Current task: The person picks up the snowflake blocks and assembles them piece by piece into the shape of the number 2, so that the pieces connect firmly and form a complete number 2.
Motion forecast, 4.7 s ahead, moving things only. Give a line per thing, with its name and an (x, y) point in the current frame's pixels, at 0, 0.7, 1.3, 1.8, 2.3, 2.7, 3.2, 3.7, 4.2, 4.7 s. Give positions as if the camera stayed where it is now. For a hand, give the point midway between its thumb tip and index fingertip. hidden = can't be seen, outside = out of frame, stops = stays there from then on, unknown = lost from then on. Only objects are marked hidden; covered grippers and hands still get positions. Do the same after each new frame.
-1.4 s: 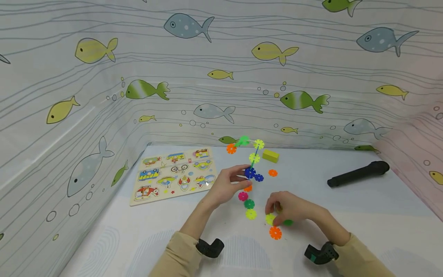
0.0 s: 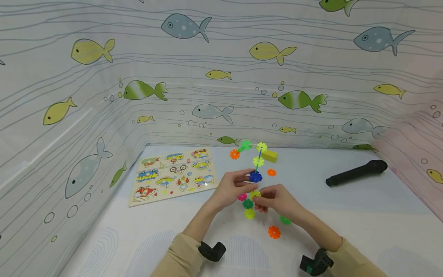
orange snowflake block: (271, 172) (271, 172) (271, 172) (271, 172) (271, 172) (271, 172) (271, 172) (271, 172) (272, 180) (257, 196)
right hand: (250, 203) (249, 197) (251, 198) (250, 197) (255, 188) (259, 185) (264, 179) (269, 173) (269, 181) (254, 195)

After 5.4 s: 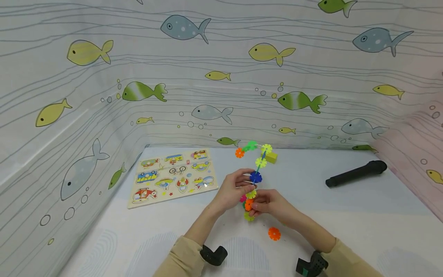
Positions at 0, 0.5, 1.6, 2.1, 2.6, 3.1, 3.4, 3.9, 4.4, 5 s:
multicolored snowflake block assembly: (261, 162) (262, 163) (254, 158) (256, 159) (256, 159) (264, 166) (271, 164) stops
yellow snowflake block: (251, 194) (252, 194) (252, 190) (252, 191) (252, 191) (254, 197) (256, 191) (259, 190) (259, 189) (261, 192)
orange snowflake block: (249, 205) (249, 204) (250, 198) (250, 199) (249, 199) (249, 204) (252, 198) (256, 197) (256, 195) (258, 199)
left hand: (251, 180) (252, 181) (249, 176) (250, 176) (250, 177) (254, 183) (255, 184) (257, 193) stops
right hand: (247, 206) (245, 204) (243, 202) (243, 200) (242, 201) (258, 182) (263, 180) stops

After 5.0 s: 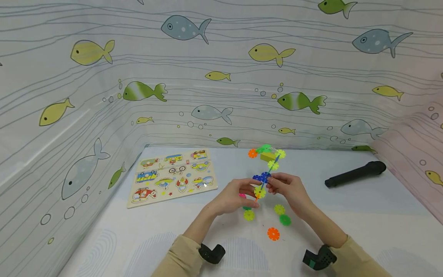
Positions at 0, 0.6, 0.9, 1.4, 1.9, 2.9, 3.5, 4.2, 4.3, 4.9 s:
multicolored snowflake block assembly: (273, 165) (272, 162) (266, 156) (262, 152) (260, 153) (264, 156) (261, 154) (257, 153) (258, 154) (254, 151)
yellow snowflake block: (260, 192) (259, 190) (255, 185) (253, 181) (252, 180) (256, 184) (256, 183) (254, 182) stops
orange snowflake block: (258, 199) (256, 196) (253, 191) (250, 187) (250, 187) (254, 192) stops
yellow snowflake block: (280, 209) (280, 209) (280, 209) (279, 210) (281, 212) (251, 203) (251, 201) stops
left hand: (258, 195) (256, 193) (252, 189) (250, 185) (249, 184) (253, 187) (253, 185) (252, 186) (252, 186) (250, 183)
right hand: (265, 179) (266, 178) (268, 194) (274, 211) (275, 213) (249, 204) stops

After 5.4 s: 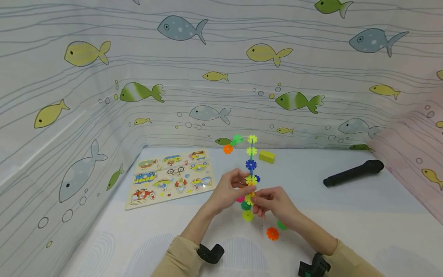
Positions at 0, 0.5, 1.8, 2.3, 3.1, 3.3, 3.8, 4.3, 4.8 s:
multicolored snowflake block assembly: (251, 152) (259, 152) (256, 150) (257, 151) (259, 153) (257, 153) (258, 154) (260, 153) (264, 155)
orange snowflake block: (252, 191) (252, 191) (244, 183) (245, 184) (248, 186) (247, 185) hidden hidden hidden
yellow snowflake block: (249, 199) (248, 199) (242, 191) (242, 192) (246, 194) stops
blue snowflake block: (258, 178) (258, 178) (255, 179) (260, 188) (254, 192) (253, 190) (251, 188) (250, 189) (252, 192)
left hand: (249, 184) (250, 182) (243, 175) (243, 175) (247, 177) stops
right hand: (247, 202) (246, 201) (251, 179) (257, 189) (252, 195) (250, 194) stops

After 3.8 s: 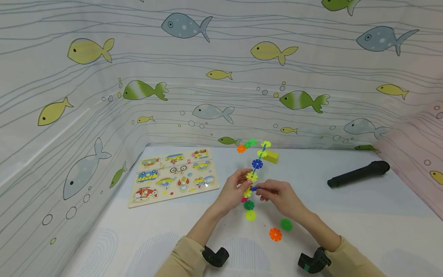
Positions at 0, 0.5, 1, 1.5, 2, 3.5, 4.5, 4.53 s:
multicolored snowflake block assembly: (262, 154) (264, 152) (268, 155) (267, 155) (265, 155) (254, 149) (258, 152) (258, 152)
yellow snowflake block: (252, 177) (253, 177) (255, 179) (255, 180) (253, 179) (243, 173) (247, 176) (247, 176)
blue snowflake block: (255, 189) (253, 189) (255, 192) (255, 192) (253, 193) (244, 185) (248, 188) (248, 188)
orange snowflake block: (276, 234) (276, 234) (276, 234) (276, 234) (276, 234) (276, 234) (269, 203) (268, 202)
left hand: (249, 176) (249, 176) (250, 178) (250, 179) (248, 178) (239, 173) (243, 175) (243, 175)
right hand: (251, 192) (250, 190) (251, 192) (251, 192) (249, 191) (255, 206) (262, 205) (261, 204)

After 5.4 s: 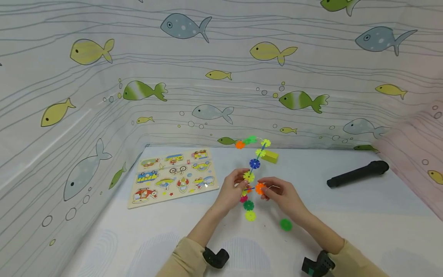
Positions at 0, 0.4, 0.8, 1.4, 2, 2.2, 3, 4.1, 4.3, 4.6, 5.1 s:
light green snowflake block: (286, 224) (286, 224) (286, 224) (286, 224) (286, 224) (286, 224) (286, 224) (276, 217) (276, 217) (269, 207) (267, 189)
right hand: (257, 187) (256, 186) (256, 187) (255, 190) (255, 190) (254, 190) (263, 206) (269, 220) (269, 219) (263, 210) (262, 192)

